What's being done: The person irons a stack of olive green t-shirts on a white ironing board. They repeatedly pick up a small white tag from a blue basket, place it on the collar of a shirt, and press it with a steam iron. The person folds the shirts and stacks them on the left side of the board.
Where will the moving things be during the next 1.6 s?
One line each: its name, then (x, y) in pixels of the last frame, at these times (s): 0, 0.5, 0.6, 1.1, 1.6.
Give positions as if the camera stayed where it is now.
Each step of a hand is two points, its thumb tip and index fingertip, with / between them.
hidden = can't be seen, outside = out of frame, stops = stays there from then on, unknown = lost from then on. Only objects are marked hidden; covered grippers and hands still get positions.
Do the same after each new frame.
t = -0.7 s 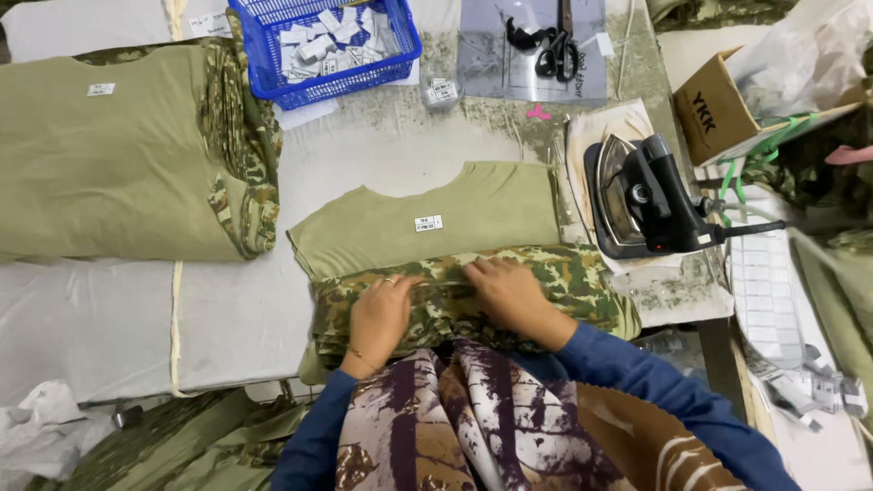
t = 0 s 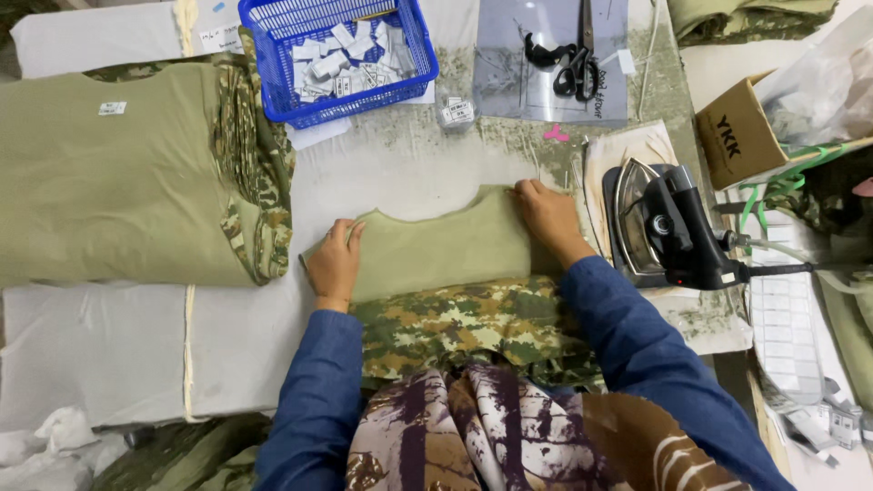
small white tag: hidden hidden hidden (454, 105) (468, 276)
left hand: (367, 239)/(354, 239) (426, 267)/(414, 243) (412, 255)/(393, 230) (403, 252)/(386, 228) (462, 288)/(455, 289)
right hand: (520, 210)/(518, 203) (482, 166)/(484, 156) (466, 126)/(466, 120) (454, 133)/(456, 119) (462, 283)/(463, 273)

